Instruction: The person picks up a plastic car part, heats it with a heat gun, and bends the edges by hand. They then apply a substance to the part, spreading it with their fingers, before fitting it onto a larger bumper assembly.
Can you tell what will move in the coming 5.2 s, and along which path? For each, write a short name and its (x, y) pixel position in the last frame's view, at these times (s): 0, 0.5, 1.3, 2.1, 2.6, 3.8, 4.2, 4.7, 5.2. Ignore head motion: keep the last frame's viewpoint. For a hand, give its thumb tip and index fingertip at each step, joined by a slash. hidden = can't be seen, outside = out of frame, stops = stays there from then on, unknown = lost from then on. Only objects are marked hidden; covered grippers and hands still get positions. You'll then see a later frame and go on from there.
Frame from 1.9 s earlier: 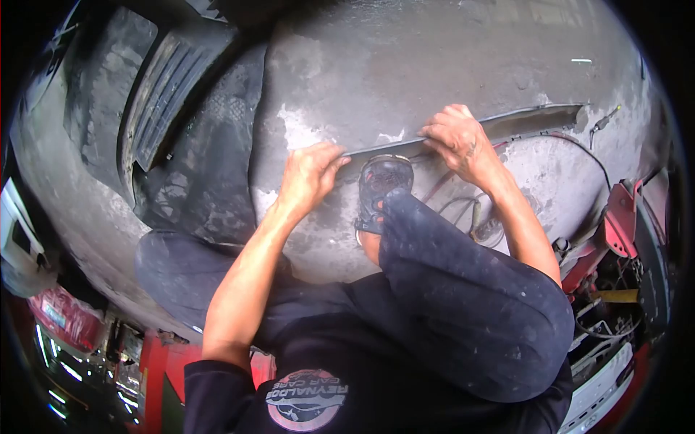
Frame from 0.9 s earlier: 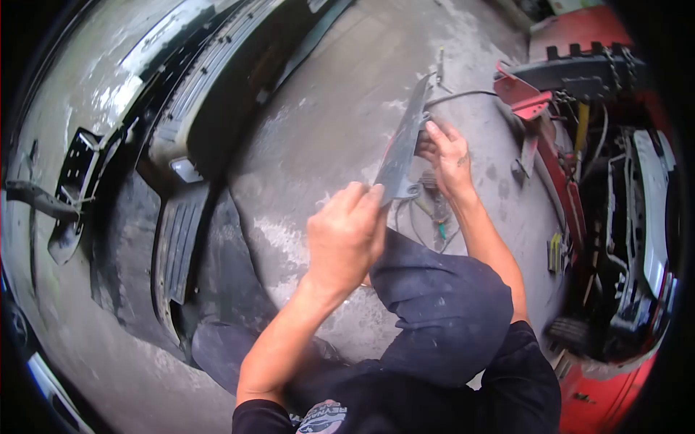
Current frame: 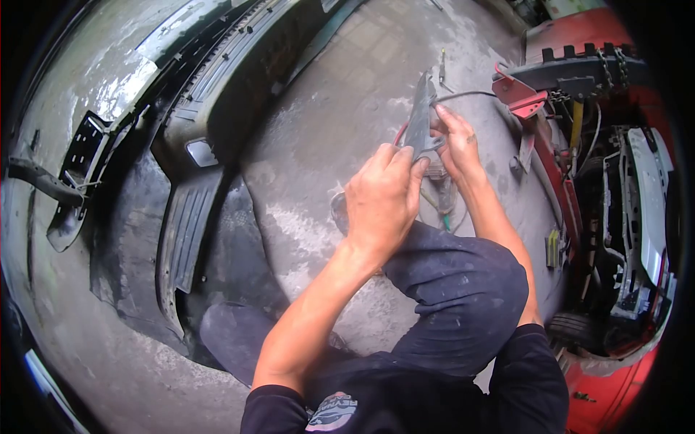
long dark grey plastic trim panel: (418, 122) (417, 112) (414, 133) (369, 174) (341, 182) (326, 191) (324, 191) stops
left hand: (419, 159)/(413, 150) (421, 147)/(417, 138) (406, 190)/(404, 168) (295, 231)/(293, 218) (260, 220)/(239, 191) (263, 215)/(280, 219) (265, 215)/(281, 223) (252, 222)/(268, 220) (249, 220)/(266, 217)
right hand: (441, 105)/(431, 102) (429, 125)/(420, 113) (433, 116)/(432, 97) (393, 152)/(391, 142) (387, 162)/(379, 153) (302, 214)/(296, 179) (304, 213)/(294, 178) unknown

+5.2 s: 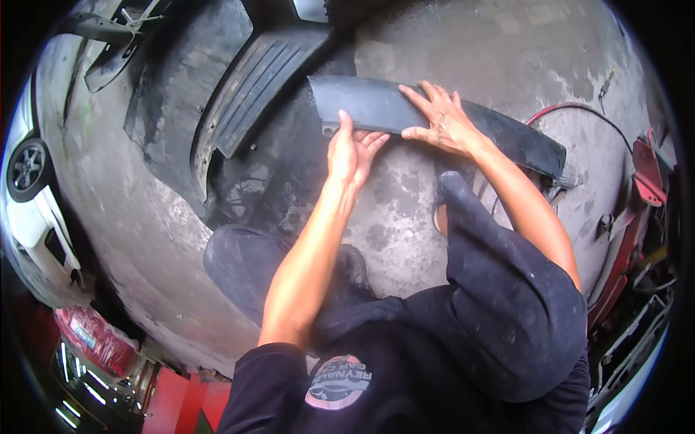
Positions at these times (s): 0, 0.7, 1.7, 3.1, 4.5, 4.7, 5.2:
long dark grey plastic trim panel: (443, 117) (438, 113) (441, 117) (583, 155) (573, 40) outside outside
left hand: (340, 107)/(362, 110) (321, 103)/(343, 93) (317, 99)/(341, 101) (555, 266)/(599, 251) (507, 25)/(499, 26) outside outside
right hand: (404, 133)/(409, 82) (406, 136)/(396, 88) (407, 132)/(396, 89) (601, 125)/(604, 104) (602, 100)/(609, 94) (572, 53)/(578, 47) (570, 11)/(563, 5)

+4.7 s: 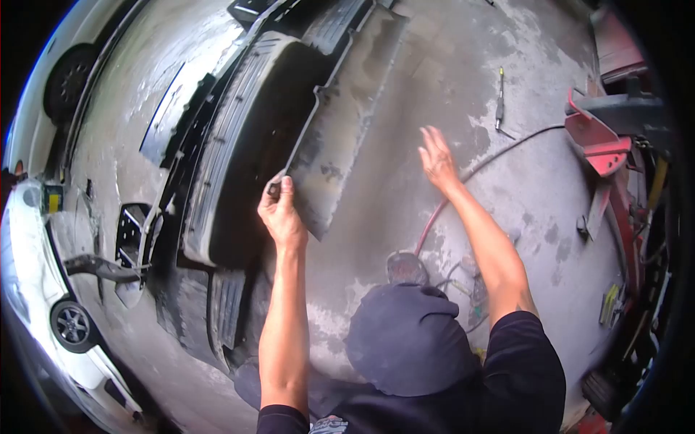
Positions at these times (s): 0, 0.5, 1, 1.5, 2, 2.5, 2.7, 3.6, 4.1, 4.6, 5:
long dark grey plastic trim panel: (346, 117) (352, 93) (391, 74) (393, 77) (395, 64) (378, 78) (376, 76) (374, 77) (386, 68) (389, 65) (386, 87)
left hand: (287, 176)/(287, 171) (315, 153)/(310, 152) (362, 134)/(361, 129) (366, 134)/(364, 129) (364, 136)/(340, 116) (342, 131)/(341, 130) (342, 131)/(343, 129) (339, 130)/(337, 130) (344, 125)/(351, 124) (343, 126)/(353, 123) (335, 163)/(344, 159)
right hand: (422, 144)/(426, 127) (415, 71)/(405, 72) (346, 127)/(358, 99) (360, 107)/(373, 81) (391, 96)/(395, 83) (435, 84)/(430, 82) (401, 99)/(395, 90) (442, 82)/(437, 78) (366, 92)/(365, 73) (374, 117)/(365, 97) (380, 101)/(382, 80)

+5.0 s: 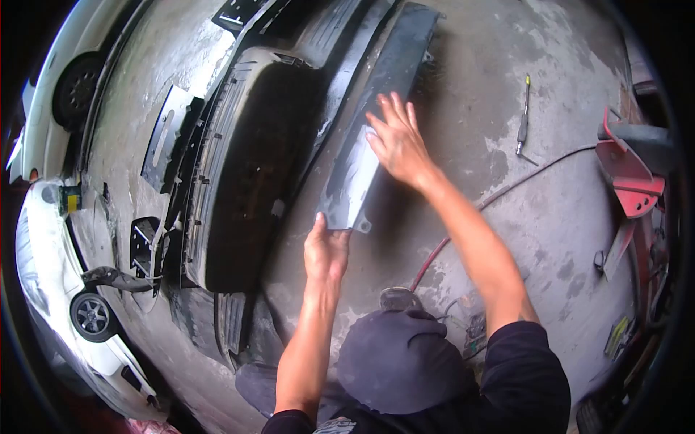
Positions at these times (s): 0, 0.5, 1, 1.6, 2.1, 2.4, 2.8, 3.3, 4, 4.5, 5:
long dark grey plastic trim panel: (379, 114) (378, 121) (358, 128) (371, 140) (380, 118) (370, 96) (366, 97) (378, 89) (384, 88) stops
left hand: (317, 210)/(329, 202) (352, 238)/(328, 221) (326, 216)/(327, 211) (342, 230)/(335, 218) (335, 190)/(349, 188) (322, 165)/(329, 163) (324, 162)/(329, 164) (333, 147)/(343, 156) (328, 151)/(345, 150) (340, 145)/(349, 148) (348, 151)/(344, 145)
right hand: (370, 134)/(373, 107) (356, 140)/(376, 114) (419, 108)/(409, 104) (348, 87)/(377, 67) (356, 137)/(372, 105) (354, 213)/(344, 201) (417, 103)/(408, 99) (347, 190)/(355, 163) (350, 189)/(341, 161) (354, 180)/(345, 154) (357, 206)/(363, 177)

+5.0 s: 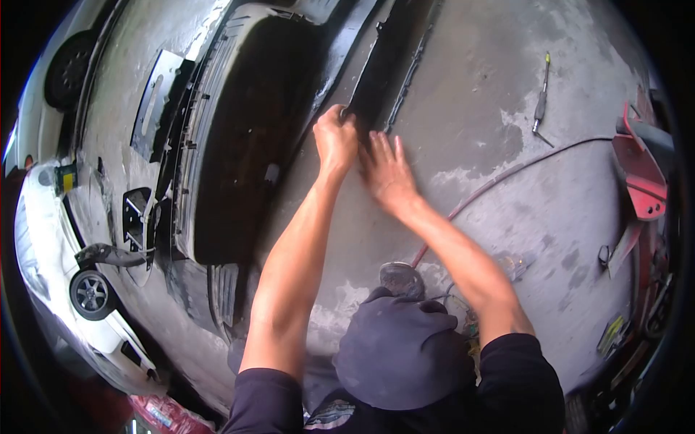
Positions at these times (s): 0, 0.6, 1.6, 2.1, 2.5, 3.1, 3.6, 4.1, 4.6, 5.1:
long dark grey plastic trim panel: (397, 43) (390, 43) (360, 131) (377, 143) (375, 144) (371, 133) (373, 127) (373, 129) (380, 129) (380, 134)
left hand: (351, 112)/(346, 106) (337, 120)/(333, 120) (308, 246)/(309, 245) (321, 249)/(322, 256) (318, 250)/(319, 256) (316, 258)/(317, 253) (311, 263)/(311, 254) (320, 251)/(321, 245) (326, 238)/(328, 243) (327, 240)/(329, 242)
right hand: (359, 172)/(367, 141) (368, 124)/(379, 92) (365, 69)/(364, 62) (343, 113)/(364, 80) (355, 71)/(372, 41) (378, 23)/(407, 12) (409, 32)/(422, 16) (412, 34)/(419, 20) (359, 62)/(378, 36) (371, 25)/(391, 7)

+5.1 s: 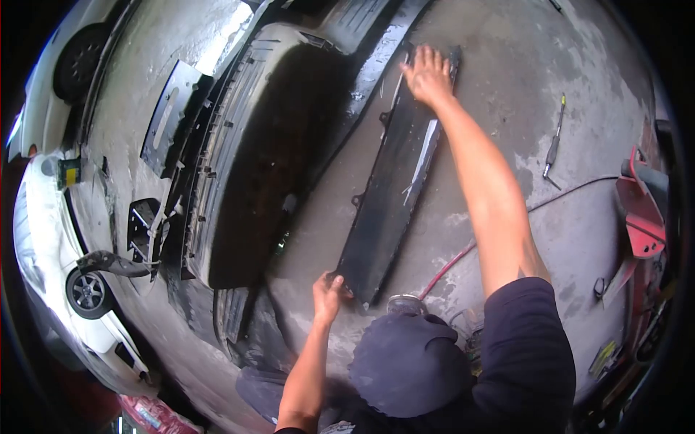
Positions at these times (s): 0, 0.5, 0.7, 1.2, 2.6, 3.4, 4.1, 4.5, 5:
long dark grey plastic trim panel: (399, 171) (399, 170) (408, 168) (418, 161) (397, 171) (372, 150) (405, 146) (407, 140) (414, 142)
left hand: (341, 273)/(343, 274) (337, 270)/(339, 271) (340, 267)/(342, 267) (349, 267)/(350, 266) (334, 243)/(340, 239) (287, 230)/(287, 229) (335, 206)/(338, 207) (338, 203)/(340, 210) (346, 206)/(340, 209)
right hand: (400, 60)/(420, 41) (392, 71)/(406, 46) (408, 48)/(432, 35) (424, 58)/(451, 42) (355, 245)/(356, 214) (485, 75)/(477, 74) (354, 238)/(349, 212) (360, 228)/(351, 203) (401, 169)/(406, 140)

